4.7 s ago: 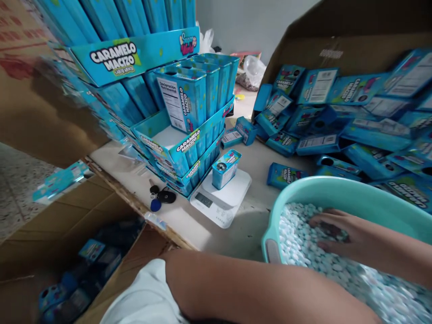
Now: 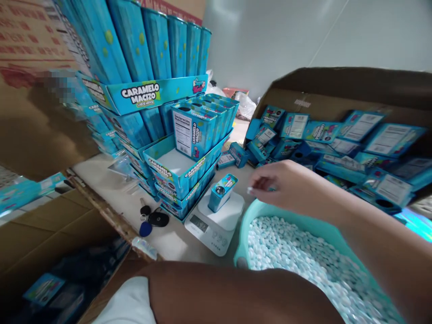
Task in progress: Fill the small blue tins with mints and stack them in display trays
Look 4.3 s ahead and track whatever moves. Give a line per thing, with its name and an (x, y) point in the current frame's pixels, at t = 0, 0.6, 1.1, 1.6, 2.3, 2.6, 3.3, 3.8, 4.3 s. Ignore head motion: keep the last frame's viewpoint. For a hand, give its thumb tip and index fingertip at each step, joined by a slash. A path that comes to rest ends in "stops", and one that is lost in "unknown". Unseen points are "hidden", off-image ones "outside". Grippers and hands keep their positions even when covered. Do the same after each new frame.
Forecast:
right hand: (255, 192)/(254, 196) (262, 237)/(262, 238) (264, 252)/(261, 244) (271, 254)/(265, 245) (290, 252)/(280, 246) (285, 247)/(282, 251) (292, 252)/(290, 256) (266, 245)/(263, 235) (268, 246)/(263, 236)

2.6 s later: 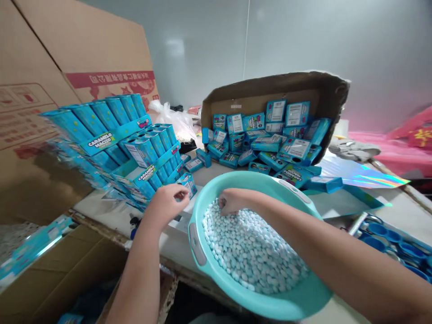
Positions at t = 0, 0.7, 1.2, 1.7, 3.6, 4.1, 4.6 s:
small blue mint tin: (187, 186) (187, 186) (187, 186) (187, 186) (187, 186) (187, 186) (176, 190)
left hand: (188, 197)/(191, 197) (178, 185)/(181, 184) (245, 255)/(238, 247) (242, 248)/(239, 252) (245, 257)/(252, 254) (198, 194)/(204, 184) (171, 195)/(169, 188)

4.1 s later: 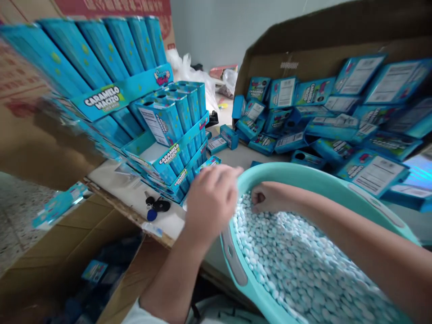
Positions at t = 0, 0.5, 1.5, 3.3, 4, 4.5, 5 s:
small blue mint tin: (209, 166) (204, 177) (145, 132) (148, 129) stops
small blue mint tin: (372, 175) (372, 175) (372, 175) outside (291, 144) (294, 166) (289, 173)
left hand: (240, 189)/(248, 176) (202, 186)/(199, 176) (170, 137)/(130, 108) (298, 195)/(282, 189) (323, 170)/(313, 151) (289, 189)/(288, 141) (294, 193)/(299, 158)

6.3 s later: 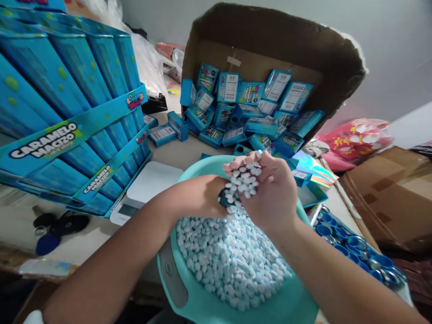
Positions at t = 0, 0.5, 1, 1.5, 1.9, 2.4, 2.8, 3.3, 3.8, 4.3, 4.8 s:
small blue mint tin: (228, 198) (232, 191) (230, 178) (234, 172) (230, 178) (229, 173) (223, 161) (227, 167) (228, 169) (225, 166) (232, 187)
left hand: (232, 213)/(239, 199) (237, 203)/(247, 190) (235, 186)/(241, 177) (240, 181)/(235, 152) (241, 187)/(238, 156) (241, 184)/(238, 153) (233, 170)/(227, 149) (231, 176)/(230, 156) (232, 177)/(232, 159) (231, 177)/(227, 157) (234, 200)/(237, 189)
right hand: (262, 152)/(253, 164) (297, 142)/(246, 172) (243, 167)/(236, 173) (254, 160)/(244, 159) (240, 172)/(227, 177) (245, 163)/(237, 155) (214, 285)/(205, 224) (217, 227)/(209, 187) (216, 221)/(204, 192) (223, 228)/(227, 215) (246, 142)/(253, 147)

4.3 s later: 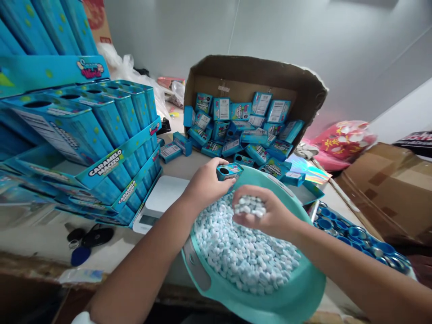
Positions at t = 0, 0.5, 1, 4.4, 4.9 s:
small blue mint tin: (229, 172) (236, 188) (233, 187) hidden (249, 202)
left hand: (235, 179)/(229, 165) (240, 198)/(241, 189) (242, 196)/(247, 185) unknown
right hand: (234, 219)/(235, 209) (242, 151)/(248, 154) (244, 149)/(245, 157) unknown

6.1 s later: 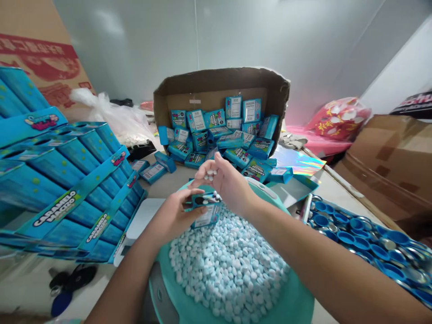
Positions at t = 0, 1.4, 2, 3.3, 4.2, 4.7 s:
small blue mint tin: (204, 209) (194, 199) (192, 198) (194, 199) (205, 216) (201, 215)
left hand: (210, 207)/(206, 193) (204, 204)/(201, 190) (201, 201)/(192, 183) (197, 199)/(192, 180) (211, 216)/(213, 199) (213, 218)/(213, 197)
right hand: (214, 147)/(201, 178) (197, 178)/(189, 184) (194, 183)/(177, 177) (201, 249)/(205, 231) (206, 172)/(206, 179) (196, 182)/(200, 191)

